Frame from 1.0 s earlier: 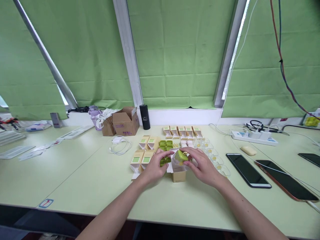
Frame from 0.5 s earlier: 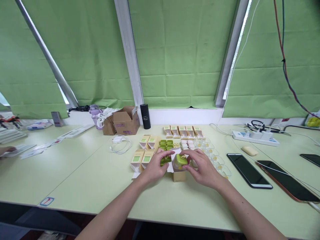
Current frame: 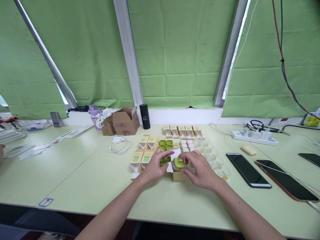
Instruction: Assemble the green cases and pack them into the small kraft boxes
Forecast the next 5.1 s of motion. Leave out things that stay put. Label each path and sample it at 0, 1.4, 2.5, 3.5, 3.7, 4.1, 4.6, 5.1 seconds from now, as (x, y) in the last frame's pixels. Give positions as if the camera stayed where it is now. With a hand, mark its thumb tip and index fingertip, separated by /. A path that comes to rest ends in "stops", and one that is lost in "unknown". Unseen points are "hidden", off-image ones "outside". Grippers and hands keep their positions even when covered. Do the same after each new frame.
left hand: (168, 165)/(174, 153) (167, 165)/(174, 153) (166, 162)/(174, 153) (173, 162)/(173, 154) stops
right hand: (182, 169)/(180, 162) (180, 164)/(179, 168) (187, 152)/(185, 153) (187, 160)/(184, 152) (187, 161)/(184, 152) (186, 162)/(184, 153) (184, 161)/(183, 153) (181, 161)/(182, 154)

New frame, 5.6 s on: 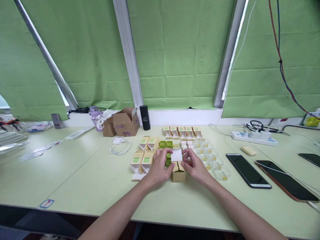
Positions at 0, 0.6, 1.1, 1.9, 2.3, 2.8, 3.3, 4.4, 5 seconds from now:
left hand: (173, 164)/(172, 155) (173, 164)/(170, 153) (173, 164)/(172, 154) (171, 165)/(174, 163) (171, 164)/(174, 163) (174, 167)/(173, 167) (173, 169)/(173, 171) (173, 172)/(172, 176) (173, 174)/(172, 177)
right hand: (180, 163)/(181, 155) (180, 163)/(182, 157) (180, 163)/(182, 156) (183, 161)/(182, 157) (182, 167)/(182, 166) (184, 169)/(184, 169) (186, 169)/(185, 169) (188, 173)/(189, 178) (188, 174)/(190, 179)

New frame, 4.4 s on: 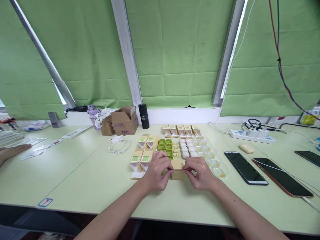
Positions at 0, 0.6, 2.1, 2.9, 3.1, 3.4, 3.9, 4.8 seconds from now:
small kraft box: (178, 170) (177, 170) (181, 169) (183, 168) (184, 167) (185, 168) (166, 128) (158, 131)
left hand: (172, 170)/(171, 174) (171, 172)/(171, 175) (166, 165)/(174, 163) (175, 168)/(178, 158) (182, 173)/(185, 157) (181, 170)/(188, 160) (164, 129)/(167, 120) (158, 130)/(157, 126)
right hand: (186, 170)/(187, 176) (187, 172)/(188, 177) (192, 172)/(180, 158) (201, 157)/(192, 147) (201, 157)/(192, 147) (200, 157)/(192, 147) (198, 156)/(191, 147) (194, 157)/(188, 150)

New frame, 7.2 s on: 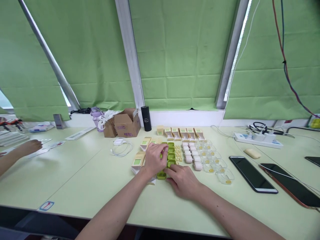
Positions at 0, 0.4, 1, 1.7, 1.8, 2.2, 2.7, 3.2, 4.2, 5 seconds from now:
green case lid: (162, 175) (163, 177) (172, 160) (180, 154) (180, 154) (181, 153) stops
left hand: (166, 148)/(169, 149) (169, 151)/(172, 152) (165, 148)/(168, 147) (177, 159)/(178, 149) (177, 159)/(179, 149) (177, 158)/(178, 149) (174, 155)/(177, 148) (176, 154)/(175, 148) (176, 153)/(177, 155) (177, 157)/(176, 157)
right hand: (170, 178)/(165, 174) (170, 180)/(167, 180) (180, 164)/(177, 167) (184, 158)/(185, 148) (184, 158)/(186, 148) (184, 157)/(187, 147) (184, 155)/(185, 148) (183, 156)/(183, 149) (182, 157)/(181, 147) (185, 155)/(182, 146)

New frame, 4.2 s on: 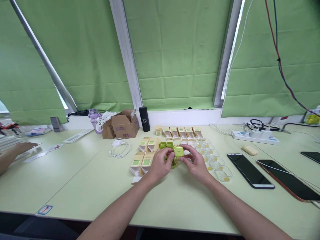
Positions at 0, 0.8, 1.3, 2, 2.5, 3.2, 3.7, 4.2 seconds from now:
green case lid: (178, 152) (180, 151) (179, 155) (171, 147) (171, 147) (171, 148) (172, 149) (175, 152)
small pale yellow clip: hidden hidden hidden (178, 163) (177, 165) (178, 162) (182, 152) (186, 150)
left hand: (174, 153)/(175, 155) (175, 157)/(174, 157) (176, 159)/(181, 149) (174, 153)/(169, 143) (174, 154)/(168, 143) (175, 154)/(168, 143) (174, 155)/(170, 145) (176, 158)/(173, 148)
right hand: (180, 156)/(179, 147) (182, 154)/(180, 146) (179, 155)/(180, 147) (181, 160)/(178, 164) (179, 168)/(177, 173) (184, 162)/(179, 164) (183, 150)/(183, 149) (187, 146)/(186, 152)

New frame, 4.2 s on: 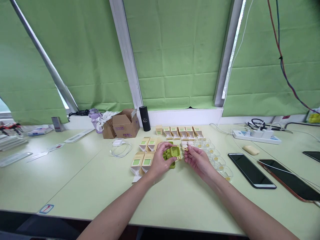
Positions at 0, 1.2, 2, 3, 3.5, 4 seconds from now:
green case lid: (175, 151) (176, 154) (178, 157) (177, 158) (178, 156) (178, 155)
small pale yellow clip: (186, 150) (181, 154) stops
left hand: (176, 158)/(174, 147) (177, 160)/(178, 149) (179, 163)/(180, 151) (179, 164)/(181, 152) (178, 161)/(180, 150) (179, 160)/(178, 149)
right hand: (188, 145)/(186, 152) (183, 155)/(179, 153) (184, 156)/(180, 158) (183, 157)/(179, 159) (184, 158)/(179, 156) (184, 160)/(177, 148)

